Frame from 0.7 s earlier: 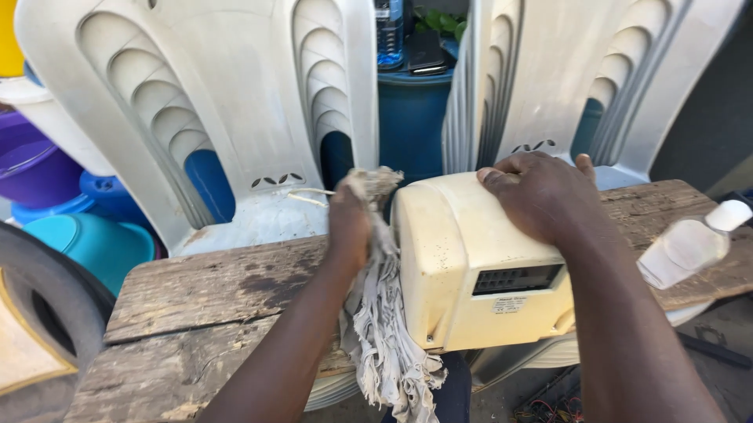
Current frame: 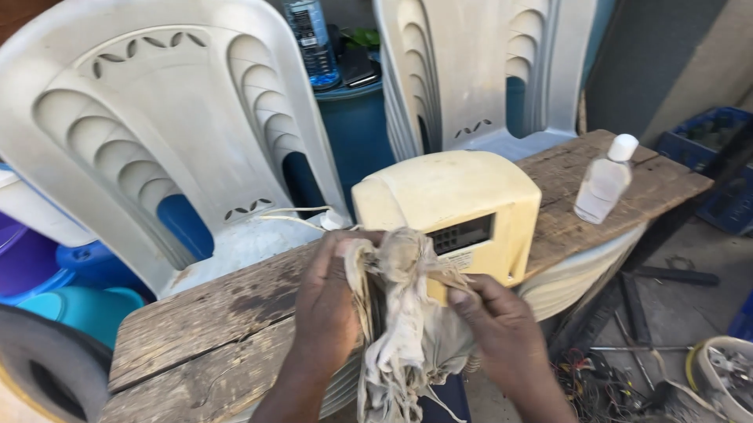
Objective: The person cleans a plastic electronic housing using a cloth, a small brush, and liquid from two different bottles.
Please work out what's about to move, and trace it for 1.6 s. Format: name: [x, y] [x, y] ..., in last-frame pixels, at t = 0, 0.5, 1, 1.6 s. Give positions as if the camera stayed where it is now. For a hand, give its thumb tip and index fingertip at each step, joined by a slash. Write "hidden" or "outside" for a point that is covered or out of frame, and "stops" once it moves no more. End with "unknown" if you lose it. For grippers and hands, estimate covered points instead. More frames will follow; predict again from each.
dirty gray-white cloth: [402, 323] [532, 330] [604, 386] [541, 349]
left hand: [349, 244]/[380, 246] [497, 253]/[507, 266] [582, 355]/[560, 341] [486, 242]/[492, 231]
right hand: [453, 296]/[453, 305] [618, 303]/[574, 280] [685, 347]/[667, 325] [569, 300]/[575, 276]

